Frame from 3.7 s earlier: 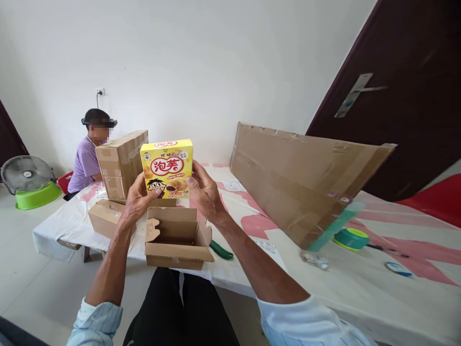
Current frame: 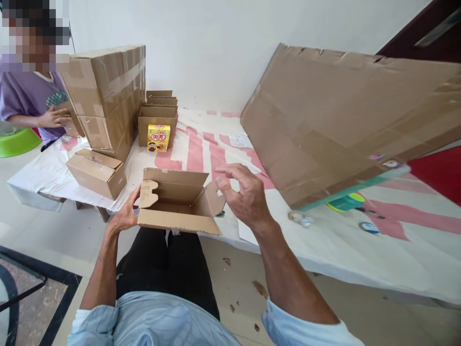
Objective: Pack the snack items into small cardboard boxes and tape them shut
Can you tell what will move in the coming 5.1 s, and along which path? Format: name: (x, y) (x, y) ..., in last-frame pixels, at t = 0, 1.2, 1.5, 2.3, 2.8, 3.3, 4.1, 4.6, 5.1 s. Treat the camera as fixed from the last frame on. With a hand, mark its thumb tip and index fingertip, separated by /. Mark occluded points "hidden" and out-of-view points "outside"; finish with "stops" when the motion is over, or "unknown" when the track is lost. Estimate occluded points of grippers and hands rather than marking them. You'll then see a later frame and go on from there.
open small cardboard box: (177, 204) (171, 201) (170, 202) (172, 200) (176, 195) (177, 191) (175, 188) (172, 189) (171, 189)
crumpled wad of clear tape: (300, 218) (300, 218) (300, 218) (300, 218) (300, 218) (300, 218) (306, 203) (302, 202) (297, 203)
left hand: (152, 217)/(142, 183) (164, 204)/(162, 205) (163, 200)/(160, 203) (161, 195)/(158, 195) (158, 190)/(154, 191) (157, 186)/(152, 186) (153, 187)/(148, 185) (150, 188)/(144, 185) (147, 189)/(143, 186)
right hand: (213, 179)/(209, 176) (183, 205)/(174, 206) (191, 201)/(187, 206) (204, 187)/(198, 197) (243, 197)/(233, 202) (319, 204)/(310, 207) (304, 203)/(296, 206) (306, 198)/(298, 202) (294, 202)/(286, 206)

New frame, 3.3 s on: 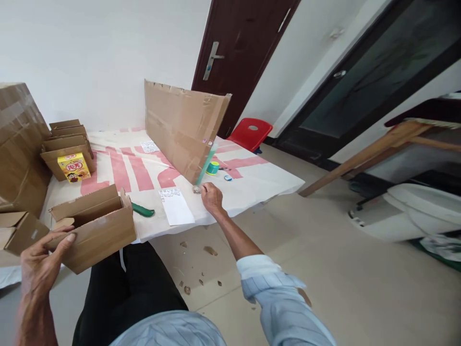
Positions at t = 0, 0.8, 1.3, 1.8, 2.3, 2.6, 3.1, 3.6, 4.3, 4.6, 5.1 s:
open small cardboard box: (94, 229) (90, 228) (90, 229) (90, 229) (90, 230) (90, 229) (82, 225) (73, 232) stops
crumpled wad of clear tape: (197, 189) (198, 188) (197, 188) (195, 190) (196, 188) (197, 190) (197, 190) (198, 194) (140, 249) (129, 254) (126, 262)
left hand: (73, 234)/(70, 235) (68, 237)/(63, 237) (66, 239)/(61, 238) (65, 241)/(61, 239) (65, 241)/(61, 241) (66, 240)/(62, 240) (63, 239)/(57, 237) unknown
right hand: (202, 187)/(199, 190) (198, 188)/(196, 192) (198, 184)/(196, 188) (195, 189)/(193, 193) (194, 189)/(193, 192) (194, 191)/(193, 191) (193, 193)/(194, 189) (193, 194)/(193, 190) (143, 249)/(132, 240) (139, 257)/(137, 239) (140, 254)/(140, 260)

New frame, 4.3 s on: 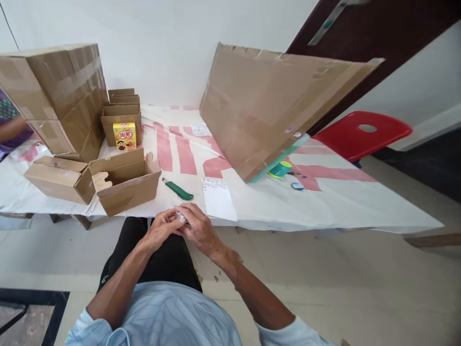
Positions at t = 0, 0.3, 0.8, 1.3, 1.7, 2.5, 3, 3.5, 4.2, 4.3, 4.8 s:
crumpled wad of clear tape: (181, 217) (176, 218) (175, 221) (172, 218) (170, 215) (167, 225) (166, 227) (167, 225) (241, 187) (243, 186) (246, 187)
left hand: (186, 219)/(188, 215) (171, 223)/(175, 217) (172, 225)/(170, 221) (170, 223)/(173, 214) (170, 223)/(174, 221) (168, 225)/(173, 234) (167, 225)/(171, 229) (169, 224)/(167, 227) (159, 219)/(157, 210) (160, 220)/(158, 212) (150, 218)/(149, 211)
right hand: (178, 219)/(170, 208) (175, 225)/(176, 208) (180, 222)/(177, 227) (173, 228)/(167, 222) (167, 233)/(164, 217) (164, 229)/(164, 235) (162, 231)/(164, 234) (165, 226)/(163, 226) (241, 185)/(242, 188) (245, 187)/(246, 188) (254, 182)/(258, 182)

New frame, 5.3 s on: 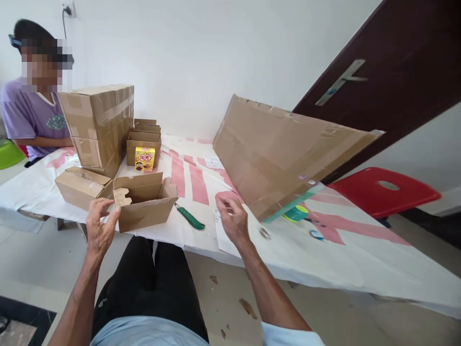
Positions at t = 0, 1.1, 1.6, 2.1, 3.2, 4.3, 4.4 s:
open small cardboard box: (144, 202) (153, 220) (157, 186) hidden (143, 159) stops
left hand: (117, 207)/(116, 204) (116, 226)/(118, 198) (134, 220)/(132, 214) (150, 197)/(149, 191) (156, 178)/(154, 171) (131, 211)/(132, 207) (103, 198)/(100, 192)
right hand: (220, 204)/(217, 201) (179, 221)/(179, 222) (177, 190)/(179, 202) unknown

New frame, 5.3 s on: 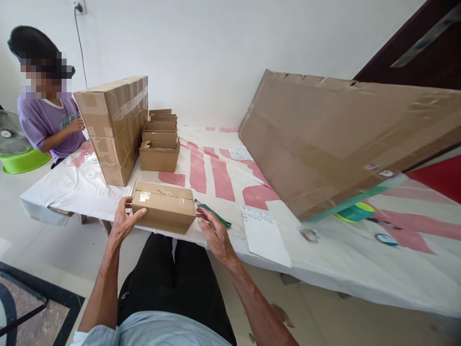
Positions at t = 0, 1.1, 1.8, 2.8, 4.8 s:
taped small cardboard box: (164, 207) (182, 211) (171, 213) (179, 210) (171, 203)
small white sticker: (144, 197) hidden (173, 208) (182, 207) (264, 211)
left hand: (142, 208)/(133, 199) (164, 235)/(153, 196) (184, 241)/(167, 196) (186, 242)/(170, 197) (165, 214)/(150, 185)
right hand: (199, 218)/(196, 208) (219, 215)/(213, 213) (173, 204)/(171, 208) (178, 205)/(177, 214) (270, 214)/(266, 216)

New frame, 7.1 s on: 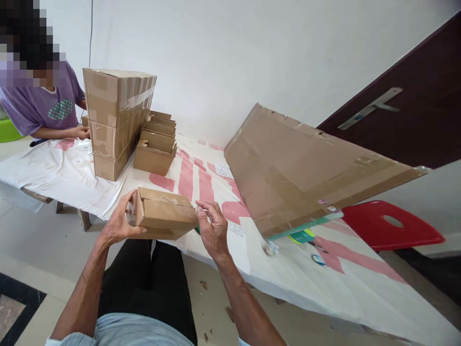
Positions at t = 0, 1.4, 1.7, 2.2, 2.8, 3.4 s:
taped small cardboard box: (166, 213) (146, 216) (147, 215) (164, 219) (172, 225) (171, 230)
green utility knife: (203, 221) (203, 221) (203, 221) (203, 221) (207, 205) (188, 216)
left hand: (145, 228)/(135, 189) (112, 220)/(116, 197) (115, 221)/(120, 198) (139, 231)/(133, 196) (143, 241)/(143, 203) (143, 244)/(147, 208)
right hand: (200, 207)/(195, 204) (183, 230)/(181, 216) (186, 230)/(182, 216) (196, 226)/(185, 221) (208, 211)/(204, 214) (191, 217)/(189, 223)

